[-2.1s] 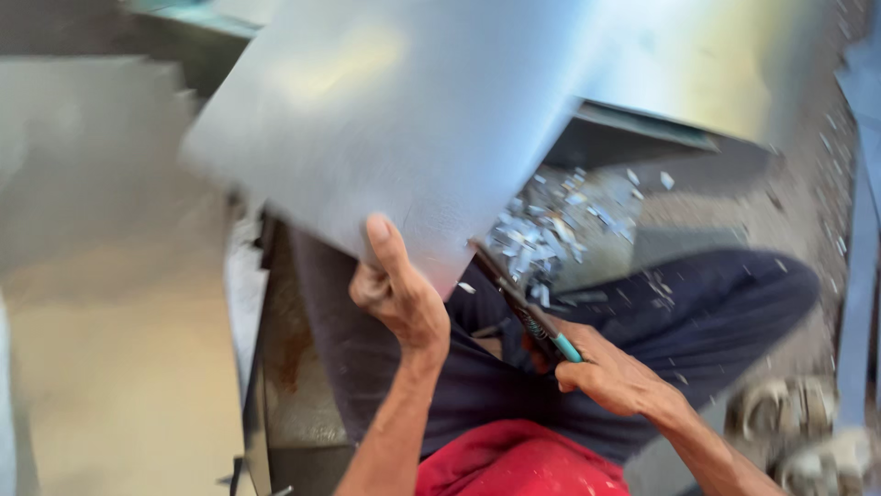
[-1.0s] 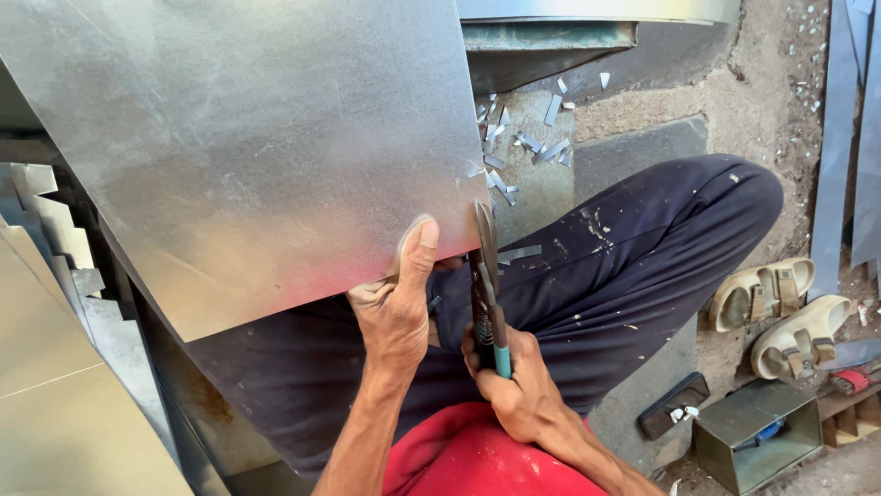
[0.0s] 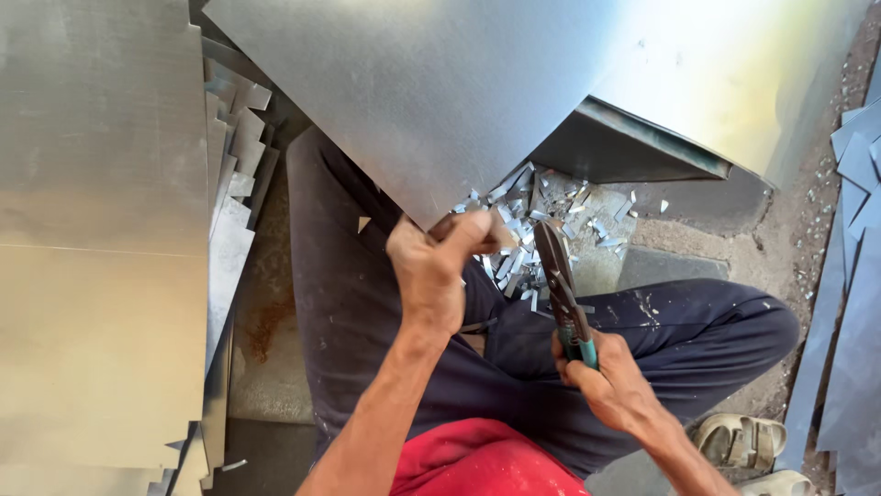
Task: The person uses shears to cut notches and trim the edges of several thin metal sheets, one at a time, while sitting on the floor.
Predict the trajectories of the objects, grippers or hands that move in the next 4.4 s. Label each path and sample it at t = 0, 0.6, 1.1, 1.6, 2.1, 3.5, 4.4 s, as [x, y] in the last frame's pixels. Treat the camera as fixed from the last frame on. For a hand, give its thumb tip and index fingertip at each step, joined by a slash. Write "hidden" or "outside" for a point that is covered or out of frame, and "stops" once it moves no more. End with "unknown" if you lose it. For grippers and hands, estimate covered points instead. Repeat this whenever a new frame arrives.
metal shears with teal handles: [567, 300] [513, 254] [529, 269] [507, 272] [528, 297] [556, 307] [600, 330]
thin silver metal sheet: [434, 55] [410, 86] [418, 69] [426, 72] [434, 60] [511, 25] [592, 75]
left hand: [484, 213]/[466, 194] [418, 222]/[392, 183] [441, 212]/[420, 168] [455, 205]/[436, 171] [462, 211]/[438, 151] [488, 205]/[485, 196] [611, 254]/[620, 258]
right hand: [569, 367]/[557, 354] [559, 313]/[532, 294] [554, 344]/[533, 319] [520, 338]/[502, 307] [529, 371]/[510, 355] [550, 372]/[534, 361] [583, 391]/[571, 370]

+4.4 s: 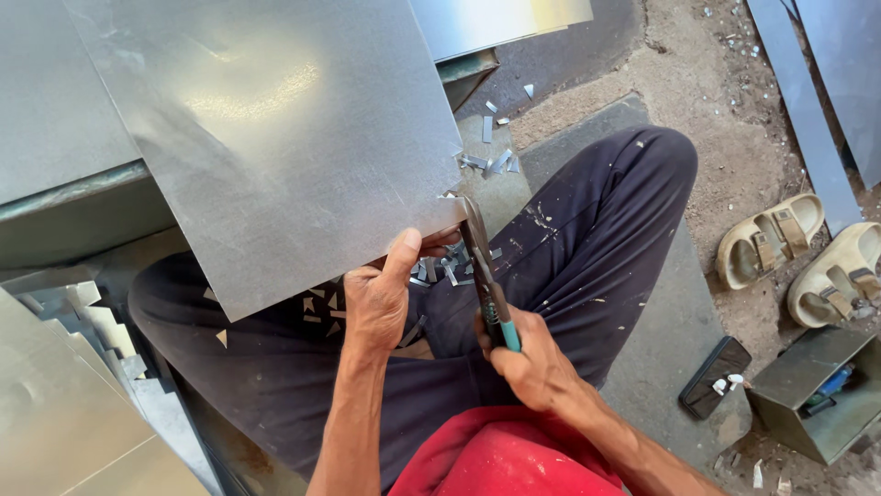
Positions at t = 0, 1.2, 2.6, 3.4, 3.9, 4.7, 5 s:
metal shears with teal handles: [487, 282] [383, 342] [367, 335] [365, 328] [405, 335] [388, 353] [401, 345]
thin silver metal sheet: [262, 110] [307, 121] outside [79, 478] stops
thin silver metal sheet: [482, 21] [482, 21] [482, 21] [482, 21] [278, 63] [347, 110] [351, 105]
left hand: [415, 233]/[437, 223] [275, 314]/[265, 303] outside outside [233, 335]/[224, 314] [263, 336]/[251, 314] [197, 264]/[245, 322]
right hand: [499, 349]/[486, 334] [443, 396]/[422, 379] [423, 385]/[409, 388] [416, 379]/[399, 379] [454, 390]/[440, 381] [419, 413]/[410, 394] [431, 399]/[428, 387]

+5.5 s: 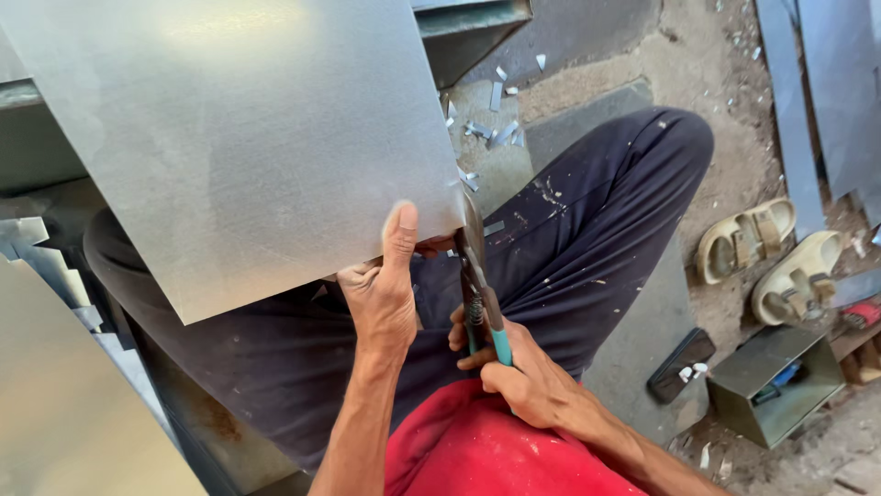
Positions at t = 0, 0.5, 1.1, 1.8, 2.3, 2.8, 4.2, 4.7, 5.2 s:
metal shears with teal handles: [478, 289] [482, 283] [488, 270] [513, 264] [507, 266] [474, 301] [456, 307] [423, 283] [480, 296]
thin silver metal sheet: [248, 117] [265, 112] [232, 103] [337, 67] [338, 82] [220, 124] [316, 67] [369, 67] outside
left hand: [410, 218]/[418, 207] [429, 211]/[436, 204] [419, 191]/[418, 197] [494, 183]/[491, 173] [495, 186]/[489, 178] [308, 267]/[292, 251] [241, 254]/[238, 243] [300, 262]/[282, 252] [500, 162]/[482, 224]
right hand: [491, 377]/[456, 328] [485, 346]/[479, 334] [519, 334]/[518, 324] [506, 340]/[485, 321] [501, 334]/[488, 324] [534, 360]/[489, 335] [509, 375]/[473, 349] [465, 335]/[467, 329] [500, 349]/[495, 345]

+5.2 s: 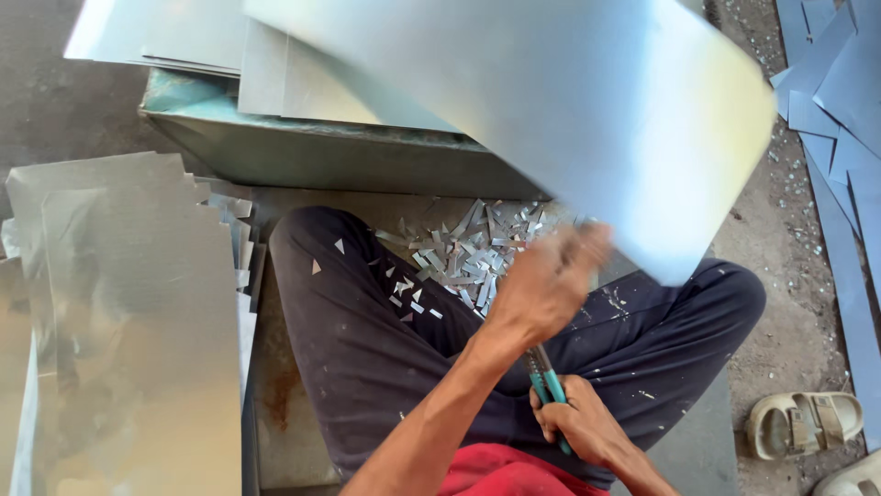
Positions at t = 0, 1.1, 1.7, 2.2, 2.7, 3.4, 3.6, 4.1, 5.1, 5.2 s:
metal shears with teal handles: [538, 361] [493, 301] [574, 340] [542, 351] [514, 339] [594, 363] [585, 345] [576, 344] [482, 322] [485, 322]
thin silver metal sheet: [564, 96] [486, 124] [450, 104] [510, 144] [509, 161] [458, 123] [484, 152] [488, 155] [428, 152] [431, 154]
left hand: [599, 236]/[569, 284] [399, 288]/[368, 285] [352, 160]/[374, 193] [445, 246]/[450, 238] [469, 259]/[462, 245] [550, 222]/[551, 243] [581, 245]/[577, 246] [588, 250]/[586, 247] [429, 280]/[389, 219] [431, 280]/[391, 220]
right hand: [546, 416]/[541, 413] [540, 332]/[518, 325] [594, 406]/[590, 399] [552, 434]/[523, 405] [522, 408]/[509, 386] [586, 437]/[558, 407] [579, 412]/[554, 388] [567, 408]/[548, 396] [517, 386]/[488, 361] [517, 380]/[502, 366]

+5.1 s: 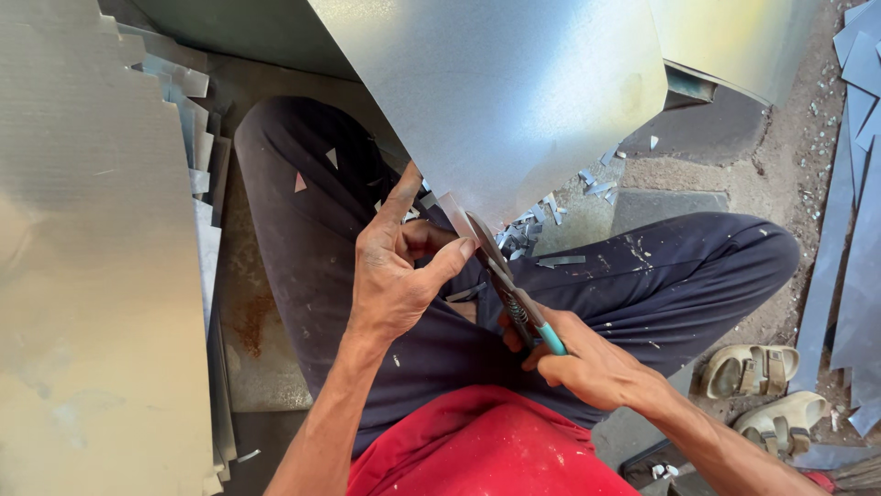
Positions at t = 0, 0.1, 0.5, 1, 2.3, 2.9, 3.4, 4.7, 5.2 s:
metal shears with teal handles: [513, 293] [514, 291] [507, 283] [552, 310] [591, 314] [589, 325] [586, 323] [550, 360] [520, 300]
thin silver metal sheet: [489, 76] [492, 79] [485, 69] outside [631, 102] [630, 58] [639, 58] [500, 44] [433, 63]
left hand: [467, 247]/[421, 160] [471, 248]/[423, 161] [480, 264]/[447, 169] [472, 250]/[476, 205] [654, 242]/[641, 232] [632, 257]/[617, 245] [643, 265]/[627, 238] [518, 232]/[509, 232] [462, 245]/[422, 217]
right hand: [549, 372]/[513, 336] [546, 362]/[527, 341] [538, 348]/[531, 338] [564, 384]/[563, 377] [568, 376]/[551, 352] [578, 400]/[560, 360] [570, 391]/[560, 379] [579, 429]/[559, 410] [550, 366]/[528, 342]

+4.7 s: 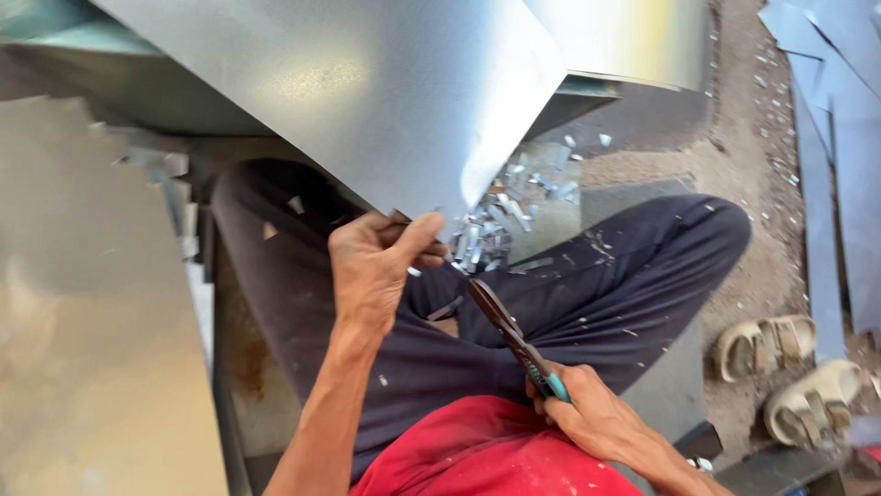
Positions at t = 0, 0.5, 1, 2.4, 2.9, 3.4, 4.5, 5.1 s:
metal shears with teal handles: [520, 344] [471, 289] [499, 292] [388, 322] [390, 313] [394, 301] [504, 286] [494, 284]
thin silver metal sheet: [365, 62] [320, 90] [263, 11] outside stops
thin silver metal sheet: [619, 39] [619, 39] [619, 39] [619, 39] [619, 39] [619, 39] [508, 29] [519, 81]
left hand: [437, 221]/[433, 224] [390, 244]/[356, 226] [323, 175]/[335, 234] outside outside [70, 25]/[68, 26] [397, 211]/[396, 200] [400, 217]/[397, 199]
right hand: [557, 407]/[538, 393] [506, 346]/[487, 329] [535, 345]/[536, 336] [418, 378]/[404, 378] [418, 377]/[403, 380] [432, 370]/[413, 369] [518, 359]/[500, 342] [505, 351]/[492, 329]

